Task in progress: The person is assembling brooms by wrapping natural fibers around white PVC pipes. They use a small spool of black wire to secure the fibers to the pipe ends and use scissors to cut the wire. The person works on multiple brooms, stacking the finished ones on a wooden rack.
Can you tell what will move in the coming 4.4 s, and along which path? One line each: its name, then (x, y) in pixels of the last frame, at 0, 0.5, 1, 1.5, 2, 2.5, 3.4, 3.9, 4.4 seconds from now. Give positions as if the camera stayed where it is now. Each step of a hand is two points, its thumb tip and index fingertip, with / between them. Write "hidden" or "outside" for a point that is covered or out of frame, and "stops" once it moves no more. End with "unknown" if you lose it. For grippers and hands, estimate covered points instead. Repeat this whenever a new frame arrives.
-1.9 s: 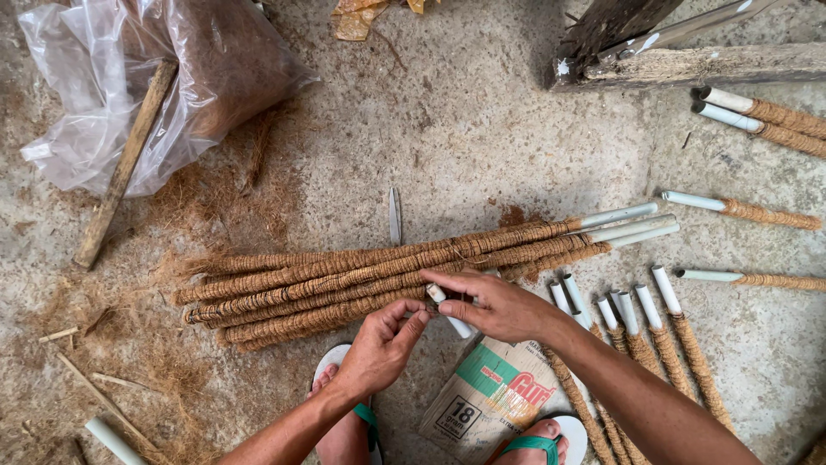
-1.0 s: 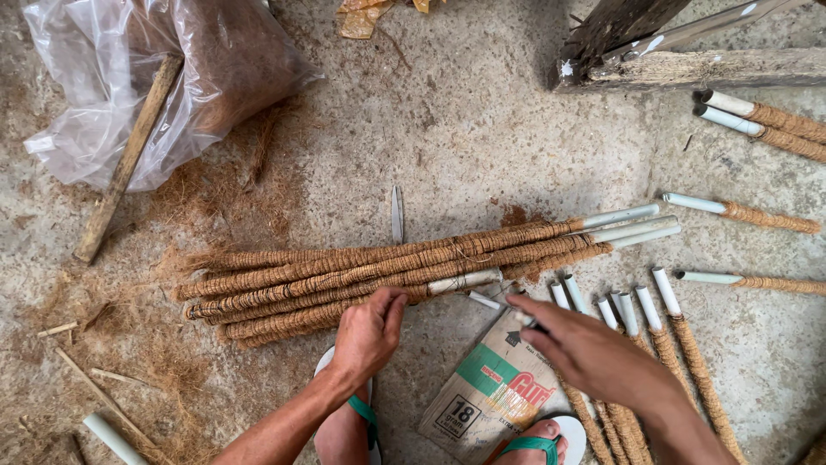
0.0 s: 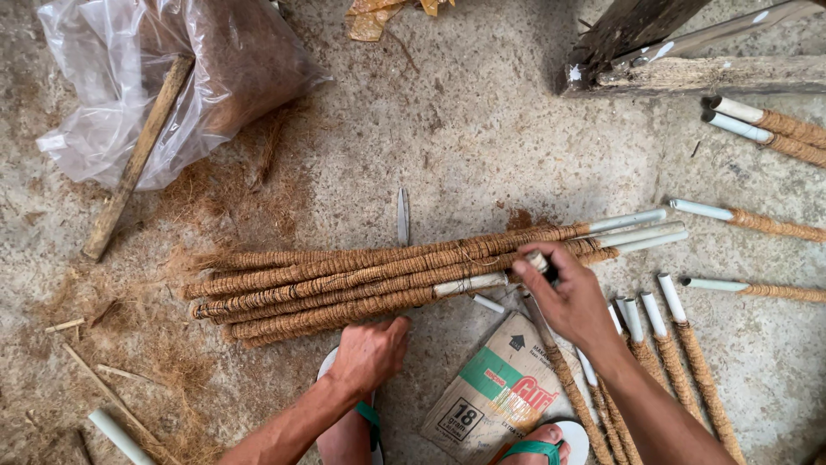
black wire spool on short white pipe: (543, 266) (453, 320) (457, 286) (449, 261) (441, 241) (443, 236) (404, 192) (428, 201) (418, 193)
black-handled scissors: (403, 221) (403, 221) (403, 221) (403, 221) (403, 221) (403, 221) (430, 323) (440, 342) (450, 347)
bundle of long fiber-wrapped pipes: (413, 274) (413, 274) (413, 274) (413, 274) (413, 274) (419, 265) (397, 244) stops
left hand: (401, 337)/(402, 323) (450, 330)/(445, 270) (461, 311)/(458, 272) (439, 273)/(436, 266) (427, 242)/(424, 236) (428, 246)/(421, 239) (390, 196)/(389, 203) (415, 209)/(415, 209) (407, 197)/(405, 200)
right hand: (521, 271)/(517, 258) (446, 332)/(428, 286) (454, 314)/(461, 280) (453, 350)/(462, 338) (458, 358)/(457, 345) (426, 311)/(432, 299) (440, 355)/(452, 324) (442, 366)/(439, 354) (448, 362)/(423, 339)

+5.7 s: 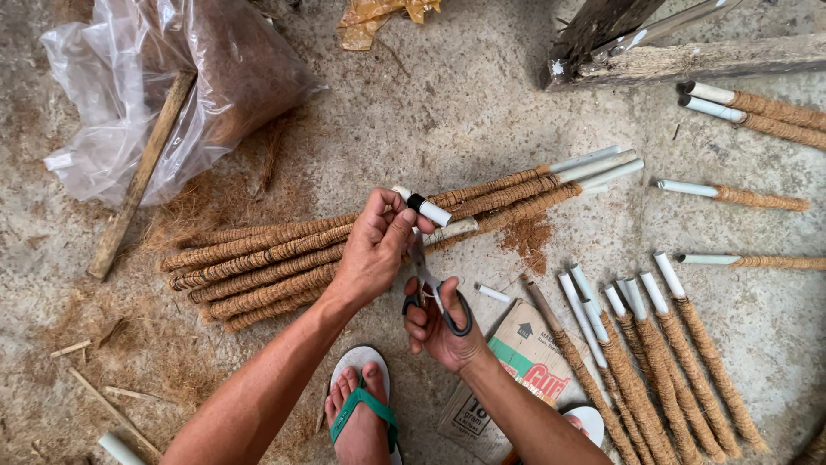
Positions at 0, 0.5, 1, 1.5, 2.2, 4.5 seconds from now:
black wire spool on short white pipe: (421, 205) (388, 158) (395, 91) stops
black-handled scissors: (429, 284) (430, 337) (451, 324) hidden hidden hidden
bundle of long fiber-wrapped pipes: (395, 236) (395, 236) (395, 236) (357, 202) (644, 105) hidden
left hand: (409, 211)/(407, 214) (374, 159)/(375, 163) (371, 160)/(351, 121) (395, 266)/(389, 248) (602, 195)/(589, 144) unknown
right hand: (458, 282)/(408, 290) (447, 368)/(446, 327) (421, 289)/(408, 241) (395, 214)/(345, 168) (612, 226)/(703, 99) unknown

